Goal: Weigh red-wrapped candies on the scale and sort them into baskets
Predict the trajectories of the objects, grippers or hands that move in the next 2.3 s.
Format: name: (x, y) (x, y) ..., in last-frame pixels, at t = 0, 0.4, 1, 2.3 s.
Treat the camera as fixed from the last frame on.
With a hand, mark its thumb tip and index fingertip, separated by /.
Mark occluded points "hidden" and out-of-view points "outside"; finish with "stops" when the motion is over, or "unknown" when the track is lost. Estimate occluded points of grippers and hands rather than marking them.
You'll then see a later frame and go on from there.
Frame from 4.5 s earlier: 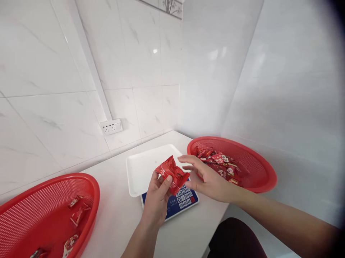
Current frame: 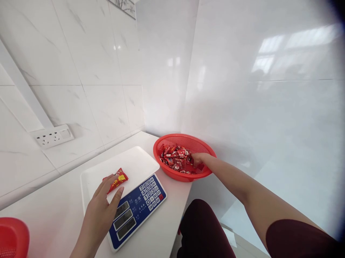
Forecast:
red candy with white lettering: hidden hidden (173, 150) (126, 179)
left hand: (121, 185)/(118, 175) (121, 185)/(118, 175) (128, 188)/(128, 176) (113, 193)/(124, 187)

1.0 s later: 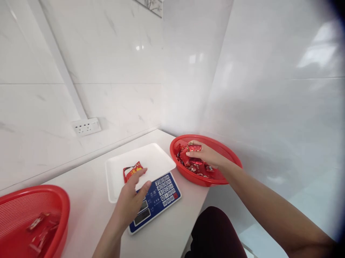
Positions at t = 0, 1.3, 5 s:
red candy with white lettering: (194, 149) (148, 170) (150, 168)
left hand: (148, 180)/(146, 169) (133, 182)/(143, 178) (124, 173)/(125, 166)
right hand: (186, 152)/(185, 146) (140, 160)/(144, 146) unknown

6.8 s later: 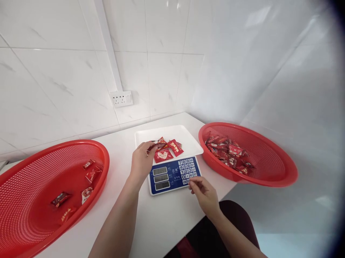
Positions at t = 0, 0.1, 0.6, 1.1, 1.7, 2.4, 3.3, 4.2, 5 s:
dark red candy with white label: (155, 146) (158, 148) (163, 149) stops
left hand: (155, 147)/(158, 146) (157, 148)/(160, 146) (159, 151)/(159, 144) (158, 145)/(155, 137) (156, 143)/(153, 135) (162, 148)/(161, 141) unknown
right hand: (191, 183)/(189, 181) (187, 193)/(185, 192) (184, 199)/(180, 198) (184, 198)/(180, 197) (183, 198)/(180, 196) stops

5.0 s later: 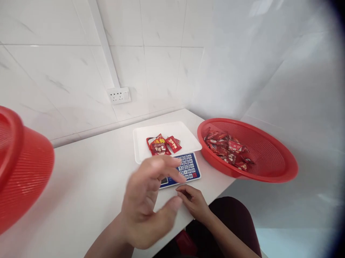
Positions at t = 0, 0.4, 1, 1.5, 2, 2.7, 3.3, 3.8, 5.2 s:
left hand: (177, 197)/(163, 158) (161, 190)/(140, 134) (159, 191)/(153, 142) (172, 193)/(161, 196) (174, 194)/(159, 198) (174, 198)/(159, 197) (178, 200)/(163, 200) (180, 205)/(165, 201) (100, 173)/(91, 165)

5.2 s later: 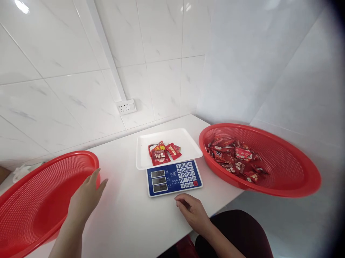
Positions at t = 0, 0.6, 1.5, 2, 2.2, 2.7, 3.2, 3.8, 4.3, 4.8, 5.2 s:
red plastic basket: (46, 201) (84, 175) (65, 178) stops
red candy with yellow print: (160, 147) (160, 147) (160, 147) (152, 148) (154, 149) (160, 137) (101, 162) stops
red candy with white lettering: (174, 150) (174, 150) (139, 133) (71, 169) (71, 169) (71, 169) (71, 169) (71, 169) hidden hidden hidden
red candy with pink-white cartoon: hidden hidden hidden hidden hidden (144, 158) (144, 158) (142, 147) (113, 168) stops
dark red candy with white label: (160, 156) (160, 156) (160, 156) (155, 154) (155, 154) (128, 171) (90, 195) stops
left hand: (105, 176)/(99, 169) (133, 168)/(132, 159) (133, 170)/(137, 154) (133, 175)/(140, 158) (134, 176)/(140, 159) (136, 179)/(142, 161) (138, 185)/(145, 166) (144, 191)/(152, 171) (145, 186)/(154, 170) (165, 191)/(172, 174) (163, 189)/(170, 173)
right hand: (178, 201)/(175, 202) (178, 187)/(174, 183) (144, 137)/(143, 125) (148, 163)/(147, 147) (150, 160)/(148, 146) (152, 141)/(153, 137) (135, 156)/(134, 143) (137, 150)/(137, 137) (199, 139)/(201, 125) (234, 156)/(235, 152) (231, 144)/(229, 144)

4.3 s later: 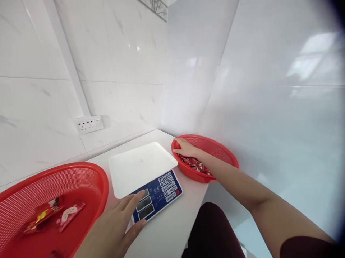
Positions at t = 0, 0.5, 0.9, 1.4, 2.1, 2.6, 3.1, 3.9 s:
long red candy packet: hidden hidden hidden hidden hidden hidden (143, 175) (108, 173)
flat red candy packet: hidden hidden hidden hidden hidden hidden (166, 190) (142, 167)
small red patterned candy: hidden hidden hidden hidden (191, 155) (197, 140) (162, 172) (152, 154)
left hand: (139, 214)/(144, 192) (162, 210)/(162, 189) (159, 209)/(160, 189) (156, 212)/(159, 190) (157, 211)/(159, 189) (157, 206)/(158, 186) (146, 175)/(143, 164) (105, 173)/(104, 170)
right hand: (174, 150)/(173, 138) (198, 160)/(198, 157) (195, 151)/(193, 151) (194, 172)/(186, 156) (193, 162)/(186, 156) (195, 145)/(192, 140) (158, 181)/(149, 170) (147, 157)/(147, 147)

